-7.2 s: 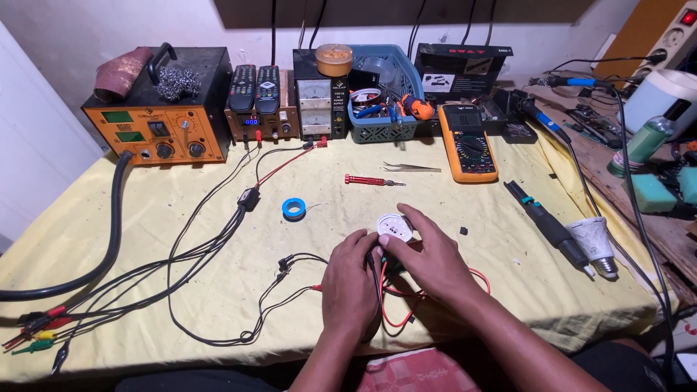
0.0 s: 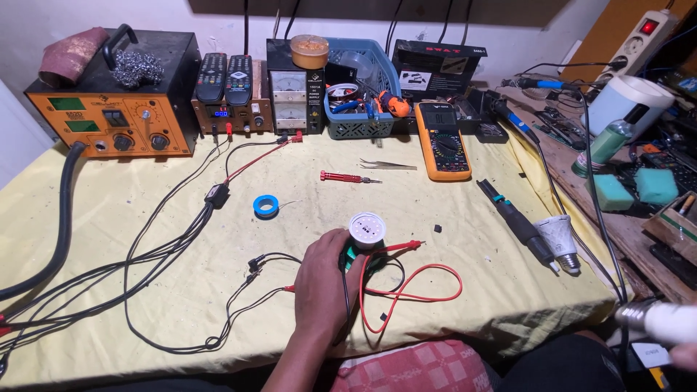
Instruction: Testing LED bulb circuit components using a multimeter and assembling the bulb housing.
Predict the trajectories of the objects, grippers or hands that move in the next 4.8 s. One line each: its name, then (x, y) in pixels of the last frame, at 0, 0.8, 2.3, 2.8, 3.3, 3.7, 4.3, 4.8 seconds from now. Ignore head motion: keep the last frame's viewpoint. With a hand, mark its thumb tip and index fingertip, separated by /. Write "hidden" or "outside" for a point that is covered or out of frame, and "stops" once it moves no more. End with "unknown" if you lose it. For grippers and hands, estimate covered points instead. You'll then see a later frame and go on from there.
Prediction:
small white LED bulb without dome: (367, 231) (373, 227) (366, 235) (356, 235) (358, 237) (436, 216) (602, 240) (588, 240)
right hand: (657, 379)/(651, 372) (605, 318)/(599, 312) (455, 251)/(451, 228) (354, 250)/(366, 214) (353, 249)/(370, 213) (438, 202)/(452, 204) (593, 235)/(606, 233) (584, 245)/(600, 236)

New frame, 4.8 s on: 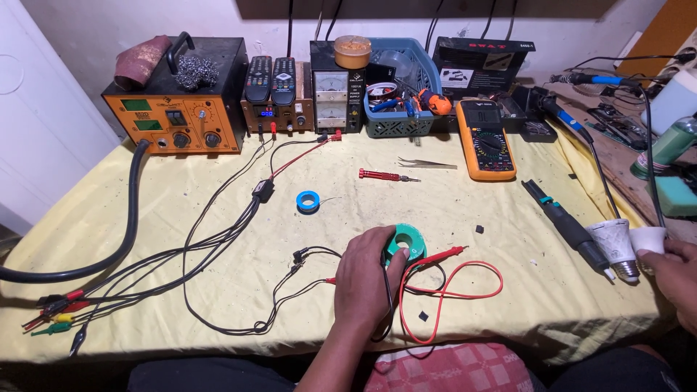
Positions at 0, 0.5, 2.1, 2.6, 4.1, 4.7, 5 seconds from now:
larger white LED bulb body with circuit board: hidden hidden hidden hidden (598, 231) (427, 226) (416, 220)
frosted white bulb dome: hidden hidden hidden hidden (644, 249) (455, 232) (445, 224)
left hand: (404, 251)/(397, 232) (404, 251)/(398, 233) (401, 250)/(396, 232) (402, 249)/(395, 230) (337, 239)/(350, 208) (301, 226)/(324, 209) (349, 211)/(354, 181)

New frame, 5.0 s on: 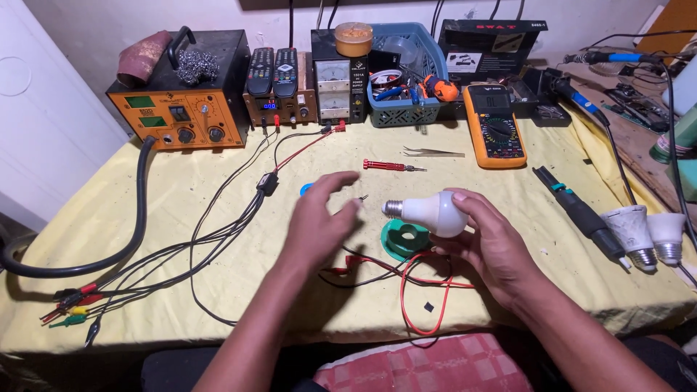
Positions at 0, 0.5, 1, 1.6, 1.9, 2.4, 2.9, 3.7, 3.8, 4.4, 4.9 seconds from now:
larger white LED bulb body with circuit board: (423, 211) (414, 224) (416, 213) (424, 217) (401, 206) (411, 203) (416, 208) (390, 205) (389, 186) (383, 154) (385, 157)
frosted white bulb dome: (452, 215) (438, 220) (436, 191) (437, 212) (419, 199) (422, 203) (424, 210) (465, 218) (452, 213) (496, 208) (512, 223)
left hand: (354, 204)/(359, 172) (417, 246)/(409, 227) (421, 228)/(404, 223) (431, 235)/(416, 222) (407, 223)/(398, 206) (401, 218)/(406, 200) (413, 227)/(405, 216) (396, 217)/(401, 201) (386, 204)/(393, 187) (406, 178)/(393, 131) (414, 184)/(394, 133)
right hand: (456, 196)/(443, 193) (427, 189)/(418, 212) (400, 189)/(407, 199) (414, 196)/(414, 207) (401, 206)/(401, 189) (402, 245)/(417, 195) (414, 243)/(418, 210) (456, 245)/(425, 221) (457, 240)/(422, 213) (482, 232)/(486, 192) (487, 229)/(520, 206)

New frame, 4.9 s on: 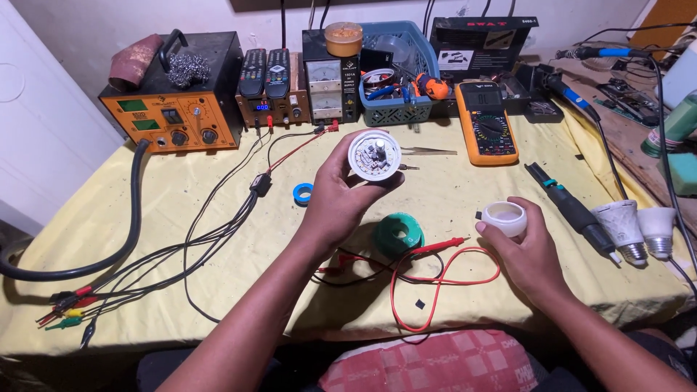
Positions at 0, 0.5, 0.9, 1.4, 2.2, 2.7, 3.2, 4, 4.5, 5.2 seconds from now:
larger white LED bulb body with circuit board: (374, 156) (376, 155) (381, 156) (389, 159) (388, 162) (391, 166) (392, 170) (397, 178) (388, 178) (386, 187)
left hand: (402, 181)/(383, 132) (405, 178)/(384, 132) (410, 182)/(388, 135) (418, 184)/(397, 140) (419, 186)/(397, 146) (420, 190)/(400, 150) (422, 196)/(402, 155) (424, 205)/(406, 157) (414, 203)/(398, 166) (381, 181)/(394, 184)

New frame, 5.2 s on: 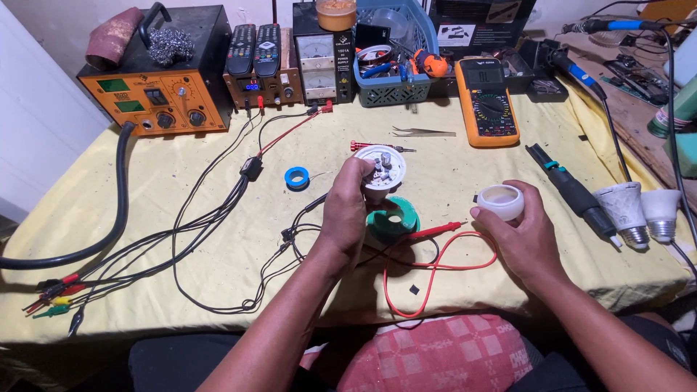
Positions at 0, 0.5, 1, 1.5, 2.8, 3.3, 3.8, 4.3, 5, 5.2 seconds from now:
larger white LED bulb body with circuit board: (380, 169) (381, 169) (382, 169) (388, 171) (393, 173) (392, 175) (394, 175) (390, 175) (393, 180) (395, 180)
left hand: (374, 163)/(388, 166) (372, 163)/(386, 164) (372, 159)/(385, 154) (362, 147)/(392, 151) (365, 153)/(400, 150) (362, 152)/(405, 151) (362, 153)/(406, 152) (357, 149)/(405, 154) (365, 156)/(408, 162) (371, 157)/(406, 162)

